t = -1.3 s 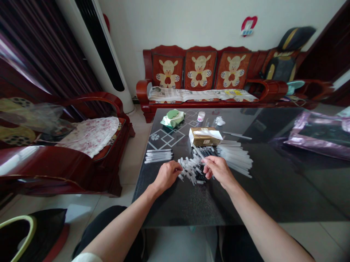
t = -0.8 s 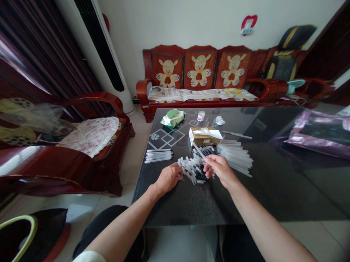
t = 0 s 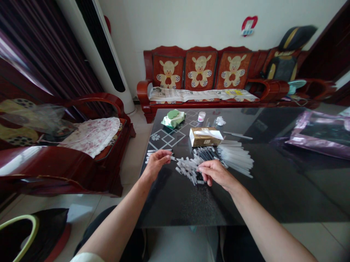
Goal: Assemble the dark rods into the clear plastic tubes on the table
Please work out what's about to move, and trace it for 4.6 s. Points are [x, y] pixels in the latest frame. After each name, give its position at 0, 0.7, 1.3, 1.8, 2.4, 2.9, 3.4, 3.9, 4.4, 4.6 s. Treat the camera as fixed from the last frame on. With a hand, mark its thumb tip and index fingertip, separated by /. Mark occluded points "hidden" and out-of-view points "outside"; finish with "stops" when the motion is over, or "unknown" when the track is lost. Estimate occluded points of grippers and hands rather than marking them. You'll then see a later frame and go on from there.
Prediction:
clear pen tube with dark rod inside: [191, 164] [187, 167] [184, 167] [184, 168] [182, 167] [180, 169] [179, 170] [182, 172] [160, 161] [160, 162]
small translucent pen cap: [172, 158] [175, 160] [176, 162] [176, 164] [175, 162] [174, 164] [175, 166] hidden hidden hidden
left hand: [171, 157]/[171, 154] [173, 156]/[175, 157] [175, 158]/[178, 160] [176, 159]/[178, 161] [174, 156]/[177, 160] [171, 158]/[177, 164] [172, 159]/[177, 164] [187, 173]/[189, 171] [157, 162]/[158, 162] [157, 163]/[158, 162]
right hand: [199, 168]/[198, 174] [191, 171]/[193, 179] [189, 174]/[189, 177] [188, 171]/[191, 182] [186, 172]/[188, 178] [185, 173]/[186, 181] [185, 172]/[184, 182] [188, 172]/[189, 181] [199, 164]/[201, 173] [203, 162]/[202, 169]

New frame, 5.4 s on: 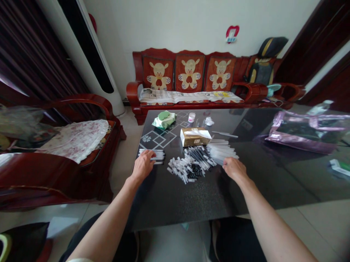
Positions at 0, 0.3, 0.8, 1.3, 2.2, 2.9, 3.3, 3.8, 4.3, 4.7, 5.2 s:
clear plastic pen tube: hidden hidden [231, 171] [225, 174] [177, 174] [172, 167] [165, 161] [166, 162] [167, 162] [166, 161] [173, 166]
thin dark refill rod: hidden hidden hidden hidden [201, 163] [205, 159] [196, 167] [194, 176] [192, 177] [192, 177] [188, 174]
left hand: [154, 161]/[155, 158] [157, 162]/[158, 161] [154, 165]/[156, 163] [156, 161]/[158, 160] [176, 165]/[177, 171] [173, 161]/[174, 166] [159, 154]/[162, 156] [158, 155]/[162, 156] [161, 156]/[164, 157] [161, 156]/[164, 157] [168, 161]/[169, 162]
right hand: [225, 166]/[224, 166] [227, 168]/[226, 168] [230, 168]/[230, 168] [221, 168]/[221, 169] [199, 167]/[198, 170] [208, 164]/[208, 166] [200, 172]/[202, 175] [198, 179]/[200, 181] [198, 180]/[199, 182] [197, 180]/[198, 181] [192, 177]/[193, 178]

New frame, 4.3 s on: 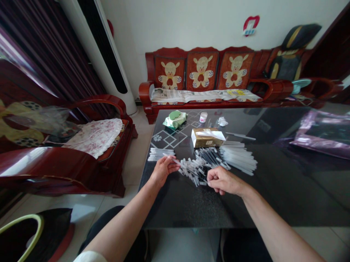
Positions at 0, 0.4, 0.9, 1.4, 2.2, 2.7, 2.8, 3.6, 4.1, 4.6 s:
clear plastic pen tube: [178, 163] [177, 162] [184, 167] [187, 171] [180, 165] [179, 165] [180, 165] [181, 166] [185, 167] [184, 168]
thin dark refill rod: [205, 180] [204, 180] [200, 177] [194, 176] hidden hidden hidden hidden hidden hidden
small black pen tip: hidden hidden hidden hidden hidden hidden [214, 171] [212, 175] [197, 172] [194, 172]
left hand: [172, 156]/[175, 158] [172, 156]/[174, 158] [179, 162]/[180, 163] [183, 165]/[184, 166] [176, 161]/[177, 161] [177, 161]/[177, 162] [178, 162]/[177, 162] [179, 162]/[178, 163] stops
right hand: [210, 184]/[211, 186] [210, 184]/[211, 186] [204, 181]/[205, 181] [198, 180]/[197, 176] [212, 171]/[212, 174] [213, 168]/[212, 170] [216, 170]/[215, 173] [214, 179]/[213, 178] [196, 173]/[200, 172] [195, 172]/[198, 170]

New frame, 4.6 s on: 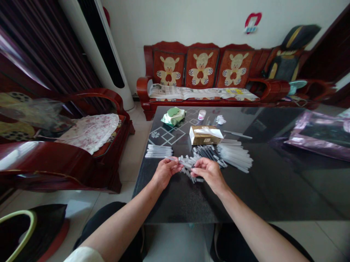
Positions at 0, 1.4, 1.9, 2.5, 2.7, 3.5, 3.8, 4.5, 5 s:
clear plastic pen tube: [182, 165] [183, 164] [183, 164] [184, 164] [184, 164] [185, 164] [185, 163] [201, 150] [204, 149]
left hand: [178, 161]/[177, 160] [179, 160]/[177, 159] [179, 160]/[177, 159] [180, 160]/[177, 159] [180, 160]/[177, 159] [180, 160]/[177, 159] [180, 160]/[178, 159] [175, 156]/[175, 153] [187, 172]/[186, 169]
right hand: [193, 169]/[196, 167] [192, 167]/[194, 168] [192, 168]/[194, 169] [194, 165]/[193, 170] [193, 166]/[194, 170] [194, 163]/[193, 171] [193, 165]/[193, 171] [205, 158]/[203, 162] [209, 156]/[207, 160]

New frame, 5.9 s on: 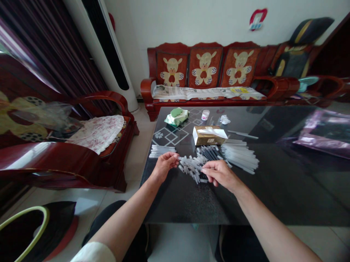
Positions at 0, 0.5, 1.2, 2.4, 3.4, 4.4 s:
clear plastic pen tube: [195, 167] [189, 167] [187, 168] [185, 166] [162, 158] [164, 156]
left hand: [178, 155]/[178, 157] [181, 157]/[183, 157] [181, 157]/[181, 161] [178, 155]/[184, 157] [158, 160]/[160, 159] [162, 159]/[164, 157]
right hand: [203, 170]/[203, 175] [192, 170]/[193, 176] [192, 171]/[190, 180] [191, 168]/[188, 176] [208, 163]/[206, 171] unknown

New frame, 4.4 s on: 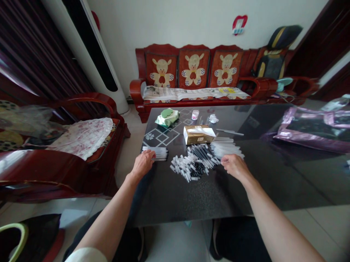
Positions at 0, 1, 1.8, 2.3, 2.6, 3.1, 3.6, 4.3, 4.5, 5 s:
dark refill rod with pale end: hidden hidden [219, 169] [215, 165] [217, 167] [215, 168] [188, 176] [181, 170] stops
left hand: [153, 161]/[155, 158] [159, 158]/[160, 157] [178, 176]/[182, 172] [180, 179]/[185, 176] [181, 179]/[185, 177] [188, 181]/[191, 179] [191, 175]/[187, 179] [180, 170]/[180, 168] [179, 168]/[179, 166] [179, 166]/[180, 168]

